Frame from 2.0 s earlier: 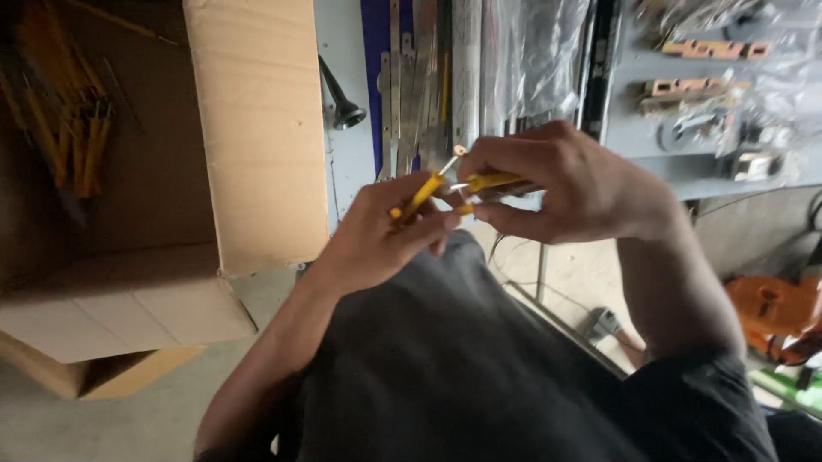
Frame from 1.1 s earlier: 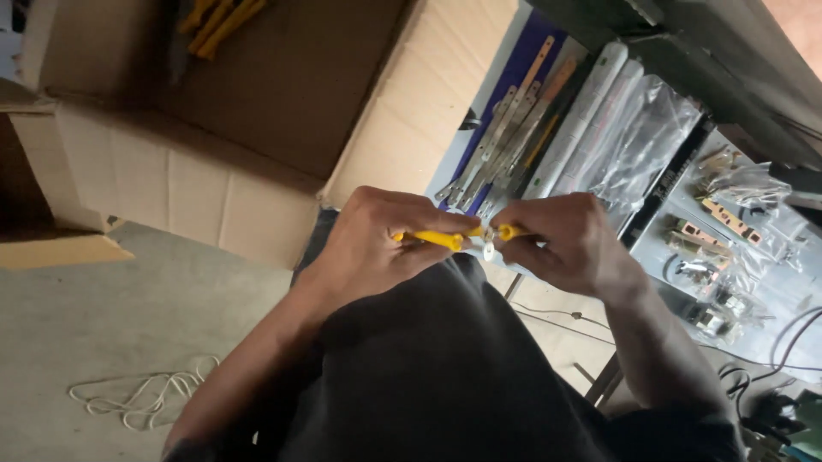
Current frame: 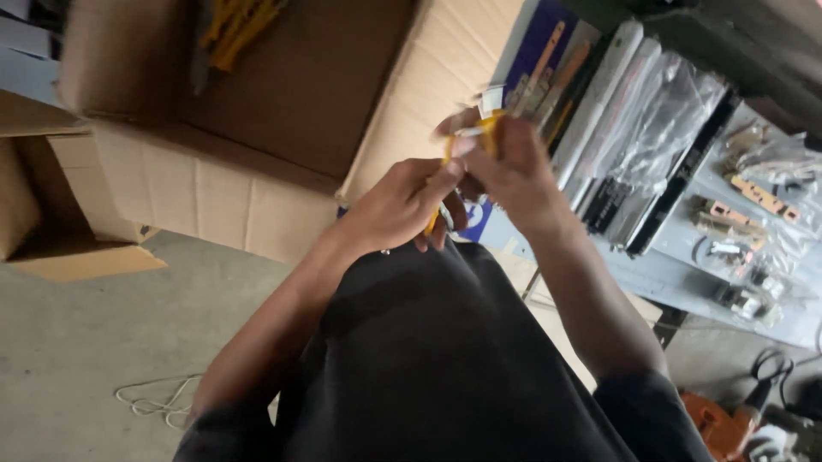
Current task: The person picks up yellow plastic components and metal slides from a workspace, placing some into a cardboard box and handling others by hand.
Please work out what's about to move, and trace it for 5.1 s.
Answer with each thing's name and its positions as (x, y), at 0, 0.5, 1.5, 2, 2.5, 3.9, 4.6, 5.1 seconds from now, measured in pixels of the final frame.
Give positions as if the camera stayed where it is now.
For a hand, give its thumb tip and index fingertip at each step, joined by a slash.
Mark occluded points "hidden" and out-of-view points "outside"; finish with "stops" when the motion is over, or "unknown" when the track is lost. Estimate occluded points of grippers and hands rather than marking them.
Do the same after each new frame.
bunch of yellow plastic rods with metal tips: (465, 149) (537, 199) outside hidden hidden hidden hidden hidden
single yellow plastic rod: (563, 124) (563, 124) (563, 124) (563, 124) (563, 124) (570, 133) (471, 158) outside
left hand: (455, 159)/(471, 198) (397, 83)/(459, 78) (79, 187)/(99, 180) (272, 1)/outside (418, 47)/(440, 24) (547, 161)/(558, 158) (423, 119)/(416, 87) outside
right hand: (473, 133)/(466, 142) (498, 218)/(506, 177) outside (354, 13)/(343, 20) (534, 171)/(547, 166) (606, 180)/(611, 169) (492, 181)/(472, 161) (324, 79)/(333, 28)

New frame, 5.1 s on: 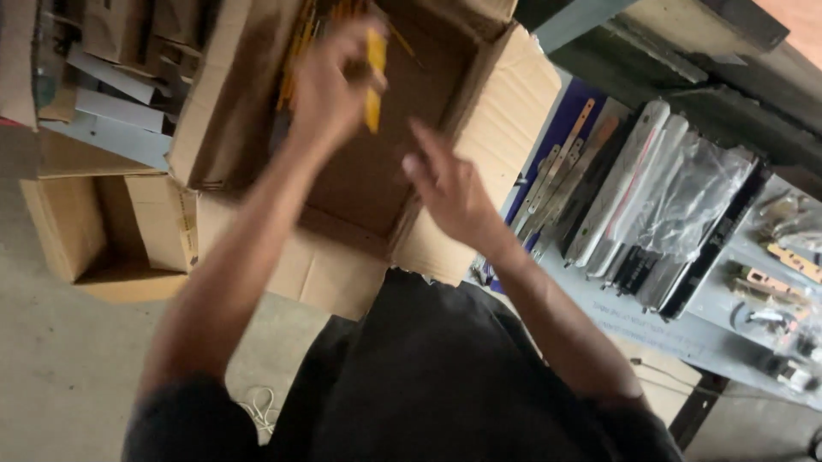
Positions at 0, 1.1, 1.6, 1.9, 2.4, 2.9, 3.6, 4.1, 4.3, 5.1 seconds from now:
wrapped black and silver drawer slide: (616, 182) (616, 182) (616, 182) (616, 182) (616, 182) (616, 182) (616, 182) (616, 182) (614, 217) (636, 254)
left hand: (381, 81)/(381, 31) (328, 72)/(331, 40) (323, 81)/(334, 45) (324, 66)/(338, 43) (285, 90)/(315, 37) (173, 98)/(169, 115) (552, 262)/(584, 230) (531, 191)/(522, 174) (532, 193)/(519, 164) (646, 221)/(632, 234)
right hand: (408, 161)/(414, 118) (377, 57)/(378, 37) (378, 60)/(379, 55) (401, 50)/(401, 38) (335, 129)/(330, 119) (290, 159)/(294, 153) (536, 246)/(548, 223) (598, 242)/(614, 230) (581, 223)/(619, 227) (636, 295)/(607, 286)

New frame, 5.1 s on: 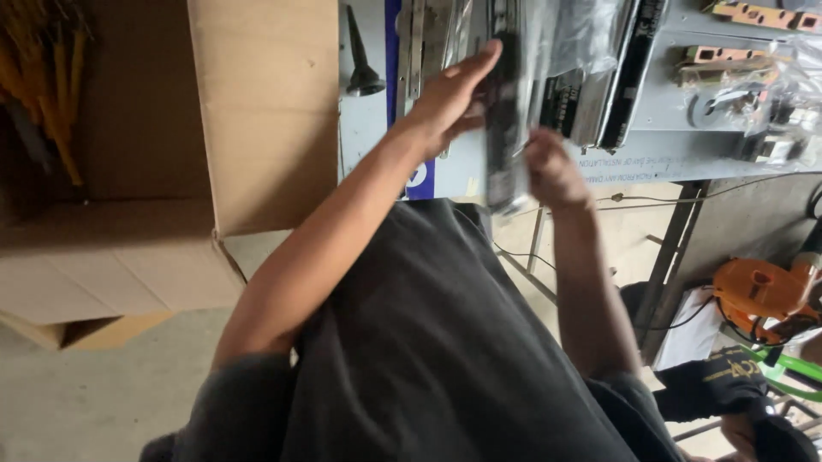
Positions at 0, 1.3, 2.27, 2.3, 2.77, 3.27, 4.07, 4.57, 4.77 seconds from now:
wrapped black and silver drawer slide: (509, 100) (450, 70) (446, 49) (449, 51) (489, 47) (477, 50) stops
clear plastic bag: (581, 36) (649, 66) (680, 8) (680, 8) outside (663, 74) stops
left hand: (497, 51)/(508, 73) (461, 68)/(437, 29) (459, 73)/(419, 33) (461, 74)/(421, 34) (496, 65)/(465, 20) (442, 102)/(471, 63) outside outside (161, 339)/(177, 292)
right hand: (527, 150)/(500, 151) (599, 73)/(604, 57) unknown

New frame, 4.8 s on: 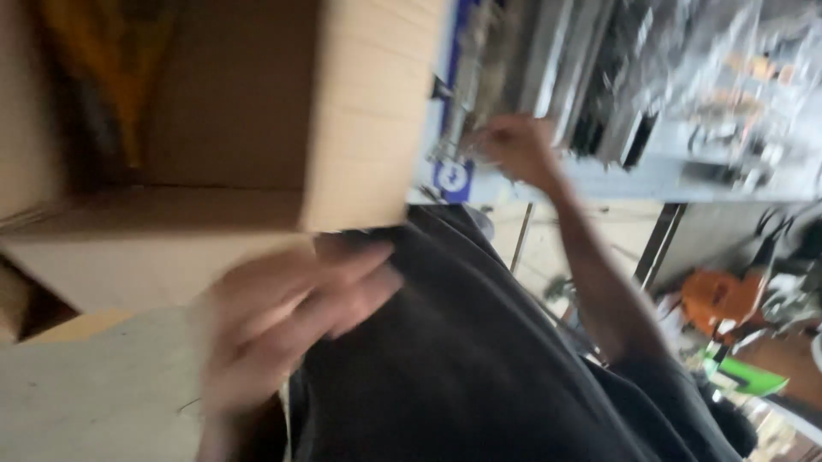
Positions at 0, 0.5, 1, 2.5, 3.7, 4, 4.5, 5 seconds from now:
bunch of flat metal hinge strips: (469, 90) (466, 103) (472, 95) (540, 79) (457, 74) (502, 90) (509, 91) (501, 103)
left hand: (319, 310)/(331, 266) (432, 86)/(442, 70) (492, 102)/(500, 90) (547, 88)/(570, 71) (473, 72)/(480, 64) (502, 77)/(505, 90) (522, 64)/(539, 78) (510, 100)/(501, 116)
right hand: (492, 133)/(490, 134) (455, 131)/(462, 141) (493, 133)/(485, 130) (521, 160)/(514, 158) (497, 106)/(494, 111) (502, 151)/(501, 154) (485, 158)/(496, 164) (517, 97)/(505, 93)

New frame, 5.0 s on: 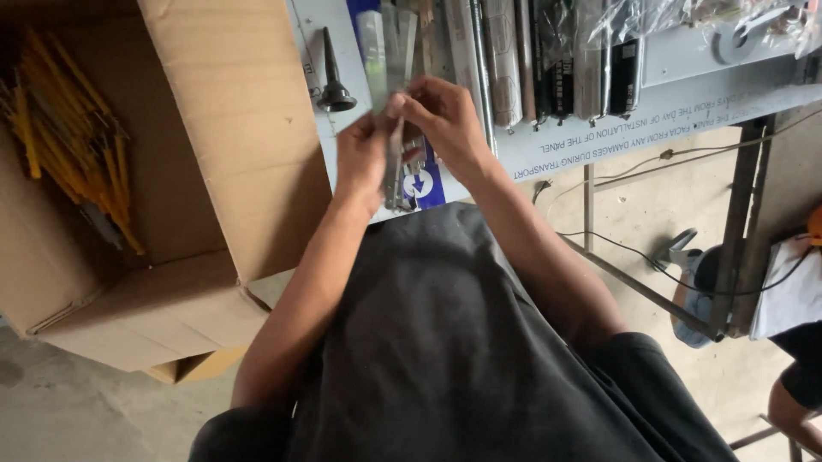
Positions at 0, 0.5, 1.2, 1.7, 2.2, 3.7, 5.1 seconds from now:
bunch of flat metal hinge strips: (394, 109) (412, 108) (360, 134) stops
left hand: (397, 105)/(405, 120) (399, 108)/(410, 89) (363, 125)/(373, 116) (372, 126)/(373, 122) (384, 128)/(380, 118) (373, 124)/(382, 114) (368, 122)/(374, 106)
right hand: (396, 102)/(395, 98) (430, 102)/(432, 112) (401, 93)/(403, 95) (425, 90)/(418, 74) (429, 91)/(430, 85) (435, 94)/(434, 101) (424, 102)/(422, 99)

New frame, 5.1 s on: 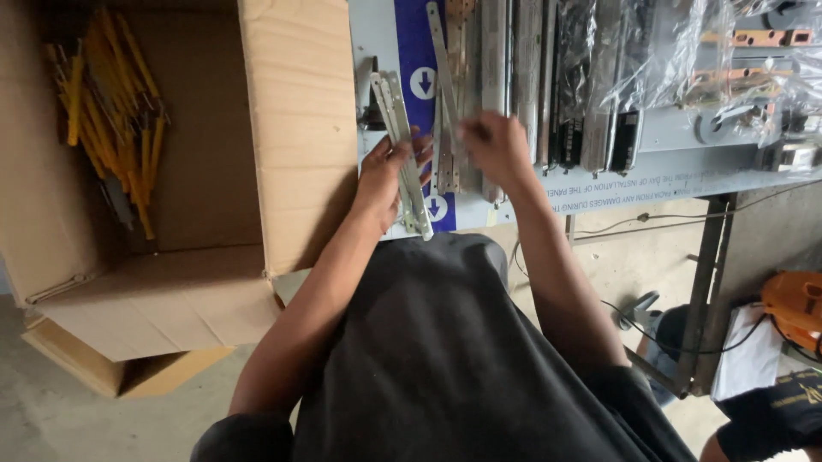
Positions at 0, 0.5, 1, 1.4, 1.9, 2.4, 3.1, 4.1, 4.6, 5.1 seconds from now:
bunch of flat metal hinge strips: (403, 151) (430, 143) (429, 140) (431, 143) (439, 139) (443, 135) (389, 155) (413, 145) (393, 149) (392, 156)
left hand: (409, 143)/(416, 130) (436, 144)/(441, 120) (437, 143)/(430, 120) (441, 147)/(430, 129) (435, 137)/(437, 121) (450, 135)/(441, 133) (396, 148)/(405, 155) (422, 130)/(420, 139) (397, 138)/(405, 142) (398, 139)/(397, 146)
right hand: (459, 133)/(456, 131) (455, 177)/(453, 173) (454, 165)/(455, 164) (451, 163)/(457, 155) (456, 164)/(456, 160) (453, 161)/(454, 157) (447, 105)/(455, 97) (421, 161)/(427, 144) (462, 109)/(463, 104) (455, 106)/(459, 102)

